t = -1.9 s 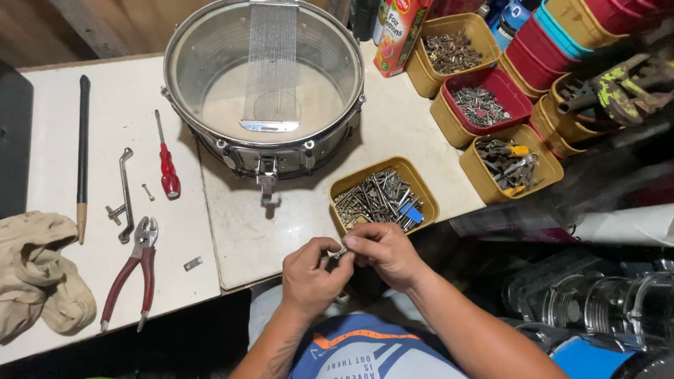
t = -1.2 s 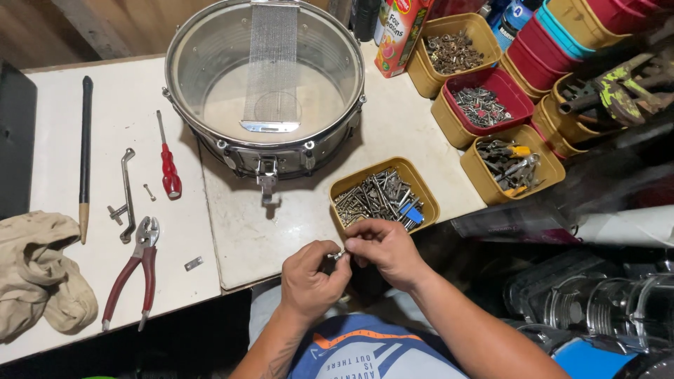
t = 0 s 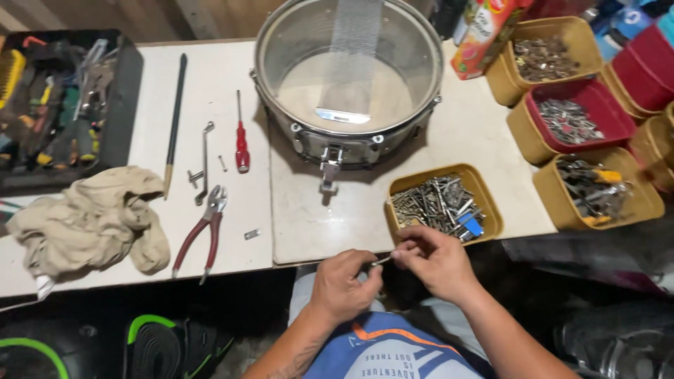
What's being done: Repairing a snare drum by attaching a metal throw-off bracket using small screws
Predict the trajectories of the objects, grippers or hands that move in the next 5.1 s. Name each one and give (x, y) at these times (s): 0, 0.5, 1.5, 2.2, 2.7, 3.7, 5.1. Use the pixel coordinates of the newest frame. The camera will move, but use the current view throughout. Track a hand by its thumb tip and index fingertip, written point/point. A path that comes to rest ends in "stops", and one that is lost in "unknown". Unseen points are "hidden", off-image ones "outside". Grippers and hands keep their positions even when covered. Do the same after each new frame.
yellow tub of long screws with a blue piece: (442, 206) (442, 206) (442, 206) (442, 206) (441, 207) (480, 179) (492, 157)
long thin silver screw: (381, 261) (269, 240) stops
left hand: (377, 267)/(376, 260) (267, 247)/(262, 243) (265, 256)/(265, 261) (271, 311)/(269, 323) (273, 313)/(269, 326) (259, 303)/(264, 293) (267, 219)/(265, 204)
right hand: (396, 255)/(398, 236) (433, 233)/(434, 221) (418, 220)/(416, 211) (414, 221)/(418, 217) (403, 220)/(416, 218) (428, 228)/(434, 222) (387, 267)/(382, 254)

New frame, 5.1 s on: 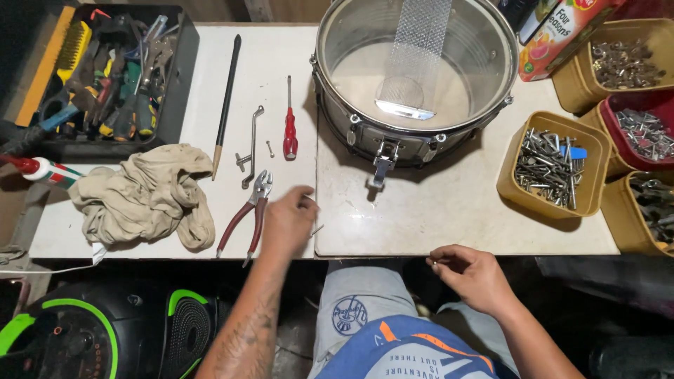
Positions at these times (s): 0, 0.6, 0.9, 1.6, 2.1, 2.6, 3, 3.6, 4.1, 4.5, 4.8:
long thin silver screw: (316, 231) hidden hidden (315, 231) (363, 185) (374, 167) hidden hidden hidden hidden hidden
left hand: (316, 209)/(314, 194) (345, 238)/(346, 224) (331, 224)/(330, 214) (313, 238)/(309, 231) (360, 192)/(358, 191) (372, 173)/(368, 172) (376, 165)/(372, 166) (376, 164)/(371, 157) stops
right hand: (434, 270)/(430, 257) (412, 253)/(411, 237) (421, 246)/(418, 235) (426, 212)/(414, 217) (381, 182)/(386, 173) (377, 181)/(380, 177) (379, 186)/(380, 182) (378, 185)/(379, 181) (378, 184)/(379, 182) (381, 175)/(384, 170) (381, 180)/(385, 176)

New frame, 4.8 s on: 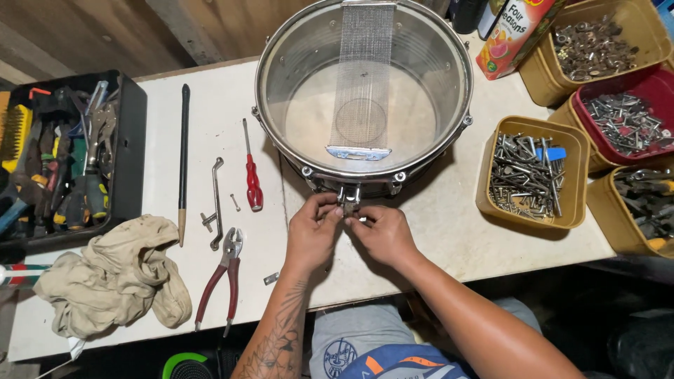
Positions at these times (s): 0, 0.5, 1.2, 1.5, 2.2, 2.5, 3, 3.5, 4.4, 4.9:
right hand: (349, 222)/(354, 215) (348, 218)/(351, 214) (348, 216)/(351, 212) (348, 230)/(351, 229) (342, 230)/(345, 235) (348, 232)/(350, 235) (350, 222)/(353, 221) (350, 219)/(354, 217) stops

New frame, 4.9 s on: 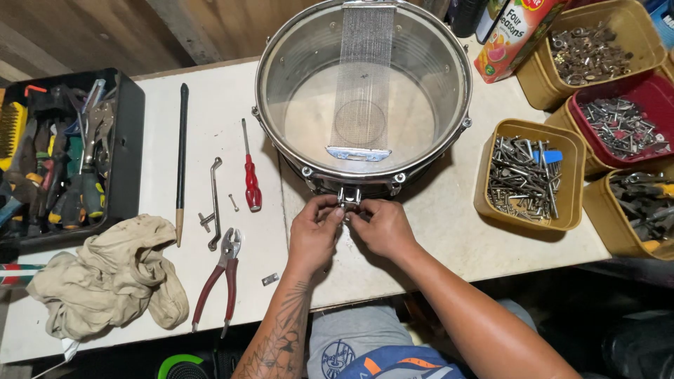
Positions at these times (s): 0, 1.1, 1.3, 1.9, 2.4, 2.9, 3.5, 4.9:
right hand: (351, 217)/(356, 215) (341, 243)/(343, 246) (349, 248)/(350, 249) (371, 281)/(373, 289) (382, 286)/(387, 296) (393, 312)/(396, 326) (372, 324)/(380, 340) (460, 322)/(458, 333)

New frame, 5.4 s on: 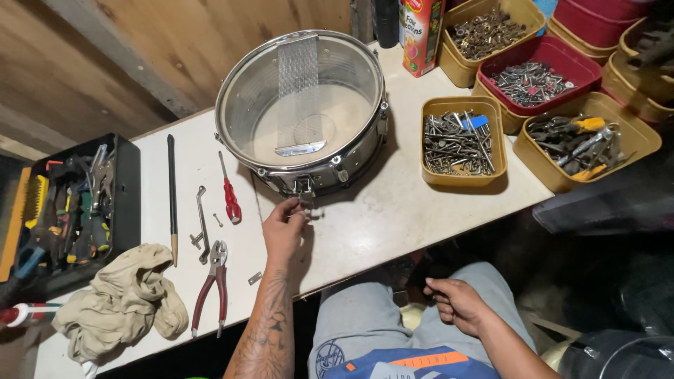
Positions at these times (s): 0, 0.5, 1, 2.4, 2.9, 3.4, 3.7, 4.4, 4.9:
chrome throw-off lever: (307, 207) (314, 218) (320, 246) (320, 240) (320, 242) (319, 244) (319, 243) hidden hidden
left hand: (302, 213)/(297, 200) (311, 217)/(313, 220) (317, 255)/(321, 255) (308, 241)/(309, 240) (310, 239)/(306, 232) stops
right hand: (427, 278)/(428, 292) (430, 277)/(424, 295) (403, 286)/(385, 282) (330, 247)/(334, 242) (324, 250)/(325, 249) (327, 245)/(331, 243) (327, 243)/(330, 243) (333, 239)/(343, 249) (331, 242)/(344, 252)

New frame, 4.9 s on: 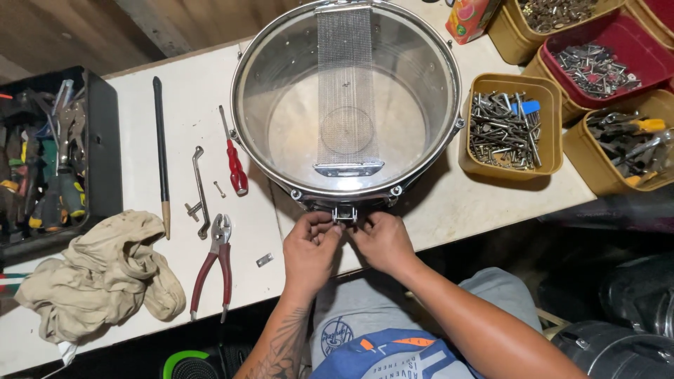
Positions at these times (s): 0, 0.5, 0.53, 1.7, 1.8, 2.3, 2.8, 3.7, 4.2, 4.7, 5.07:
yellow tub of long screws with a blue piece: (512, 127) (512, 127) (512, 127) (512, 127) (512, 127) (512, 127) (512, 127) (512, 127) (509, 129) (489, 185) (477, 193)
long thin silver screw: hidden hidden hidden hidden hidden (363, 287) (398, 295) (406, 306) (393, 292) (379, 283) (383, 278)
left hand: (338, 229)/(330, 217) (332, 225)/(324, 221) (332, 226)/(324, 222) (344, 285)/(349, 279) (349, 287)/(354, 281) (351, 297)/(352, 278) (398, 309)/(396, 297) (403, 311)/(404, 308) (382, 296)/(385, 293) (378, 286)/(379, 285) (376, 283)/(376, 282)
right hand: (353, 229)/(367, 241) (348, 230)/(352, 233) (348, 230)/(354, 233) (351, 272)/(353, 274) (358, 276)/(359, 282) (404, 280)/(400, 278) (408, 291)/(404, 286) (414, 303)/(412, 304) (523, 182)/(528, 168) (455, 250)/(461, 231) (483, 213)/(474, 204)

